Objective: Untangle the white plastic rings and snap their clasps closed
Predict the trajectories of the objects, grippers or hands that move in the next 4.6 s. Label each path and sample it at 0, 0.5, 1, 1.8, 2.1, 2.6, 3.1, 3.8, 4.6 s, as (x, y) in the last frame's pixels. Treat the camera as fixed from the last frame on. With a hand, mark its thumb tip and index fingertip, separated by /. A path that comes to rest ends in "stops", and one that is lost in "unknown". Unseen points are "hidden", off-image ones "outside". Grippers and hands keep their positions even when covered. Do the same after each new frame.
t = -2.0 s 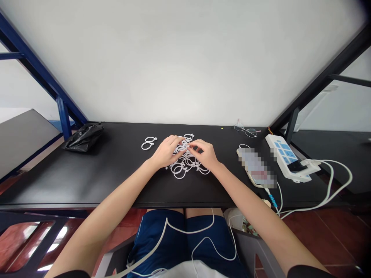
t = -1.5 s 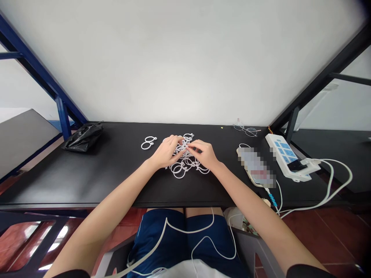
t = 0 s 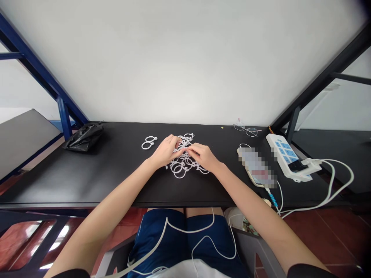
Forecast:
white plastic clasp ring: (180, 146) (181, 146) (172, 140) (151, 135) stops
white plastic clasp ring: (188, 137) (188, 137) (188, 137) (189, 137) (193, 136) (202, 140) (204, 136) (203, 135) (205, 133)
left hand: (185, 149)/(182, 145) (185, 149)/(182, 145) (177, 141)/(174, 139) (156, 134)/(151, 135) (155, 137)/(151, 135) (157, 138)/(152, 137) (158, 139)/(154, 137) (158, 139)/(157, 136) (157, 137)/(157, 134)
right hand: (188, 151)/(187, 155) (187, 150)/(187, 155) (198, 139)/(199, 147) (191, 143)/(190, 133) (194, 141)/(193, 134) (200, 144)/(201, 144) (203, 137)/(203, 139) (202, 134)/(203, 139) (209, 129)/(205, 137)

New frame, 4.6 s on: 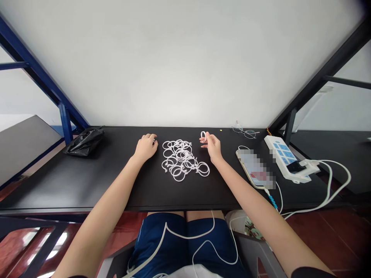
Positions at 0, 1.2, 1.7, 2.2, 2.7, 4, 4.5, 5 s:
white plastic clasp ring: (203, 136) (183, 149) (183, 149) (183, 148) (182, 148) (184, 147) (181, 149) (184, 155)
left hand: (156, 141)/(157, 138) (187, 157)/(185, 143) (186, 154)/(184, 145) (185, 152)/(183, 146) (184, 152)/(182, 147) (188, 153)/(188, 140) (189, 153)/(187, 145) (192, 162)/(191, 155)
right hand: (207, 132)/(204, 140) (190, 150)/(188, 152) (188, 151)/(189, 152) (187, 151)/(187, 148) (186, 152)/(186, 152) (191, 150)/(187, 148) (193, 153)/(189, 153) (196, 160)/(194, 162)

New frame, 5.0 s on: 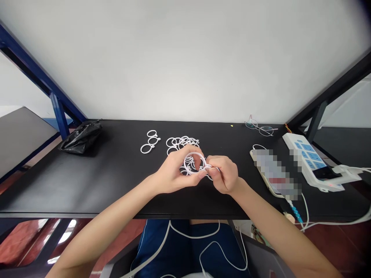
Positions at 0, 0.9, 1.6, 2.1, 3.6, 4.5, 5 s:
white plastic clasp ring: (195, 163) (199, 169) (162, 136) (155, 141) hidden hidden hidden
left hand: (205, 173)/(203, 162) (208, 179)/(206, 169) (168, 136)/(168, 134) (161, 142)/(158, 139) (168, 146)/(169, 145) (176, 149)/(177, 151) (176, 148)/(179, 147)
right hand: (210, 170)/(207, 171) (213, 174)/(208, 176) (220, 135)/(221, 132) (202, 147)/(202, 144) stops

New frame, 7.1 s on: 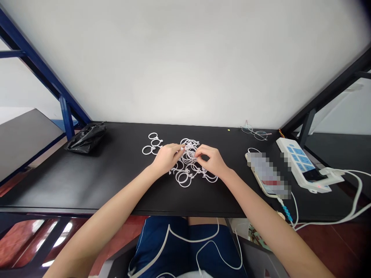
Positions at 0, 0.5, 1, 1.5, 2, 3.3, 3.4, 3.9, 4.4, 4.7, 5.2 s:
white plastic clasp ring: (183, 149) (183, 148) (173, 144) (176, 143) (188, 153) (185, 155) stops
left hand: (184, 149)/(186, 148) (189, 146)/(191, 150) (177, 140)/(179, 144) (181, 141)/(182, 142) (188, 154)/(194, 148) (192, 158)/(190, 149) (192, 159)/(188, 151) (193, 163)/(191, 157) (193, 159)/(191, 157) stops
right hand: (199, 156)/(195, 160) (198, 156)/(194, 163) (199, 156)/(199, 160) (204, 152)/(197, 151) (194, 155)/(193, 152) (194, 159)/(193, 158) (194, 160)/(192, 158) (195, 161)/(198, 169) stops

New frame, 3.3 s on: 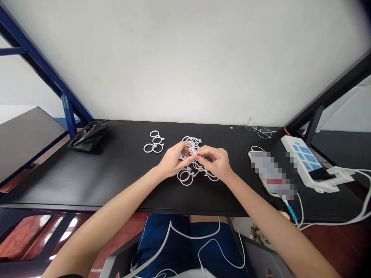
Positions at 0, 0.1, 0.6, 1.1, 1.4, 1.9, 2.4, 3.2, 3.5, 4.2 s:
white plastic clasp ring: (187, 153) (188, 153) (189, 156) (189, 155) (189, 154) (189, 154) (189, 155) (152, 132) (155, 137) hidden
left hand: (194, 156)/(192, 147) (194, 157)/(190, 149) (195, 161)/(193, 155) (195, 157)/(193, 156) (195, 156)/(192, 156) (194, 155)/(192, 156) (194, 155)/(192, 156) (160, 129)/(157, 132) (162, 135)/(158, 136) (176, 151)/(180, 150)
right hand: (196, 157)/(195, 156) (196, 159)/(194, 156) (197, 159)/(200, 167) (196, 159)/(201, 168) (196, 159)/(200, 167) (197, 160)/(202, 168) (196, 160)/(203, 168) (205, 148)/(211, 158) stops

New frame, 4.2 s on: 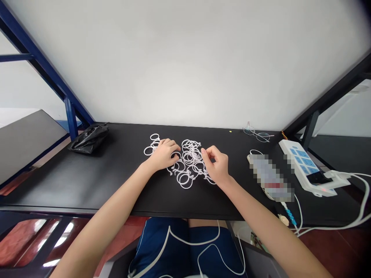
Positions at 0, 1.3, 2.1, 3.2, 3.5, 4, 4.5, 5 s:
white plastic clasp ring: (176, 156) (182, 153) (184, 153) (188, 152) (190, 161) stops
left hand: (176, 155)/(180, 153) (182, 145)/(184, 145) (183, 147)/(187, 146) (194, 160)/(195, 151) (201, 172)/(195, 159) (200, 171)/(193, 163) (199, 169)/(198, 157) (199, 171)/(197, 158)
right hand: (203, 152)/(208, 161) (193, 160)/(190, 151) (194, 158)/(191, 157) (197, 158)/(195, 157) (200, 164)/(198, 163) (200, 169)/(197, 167) stops

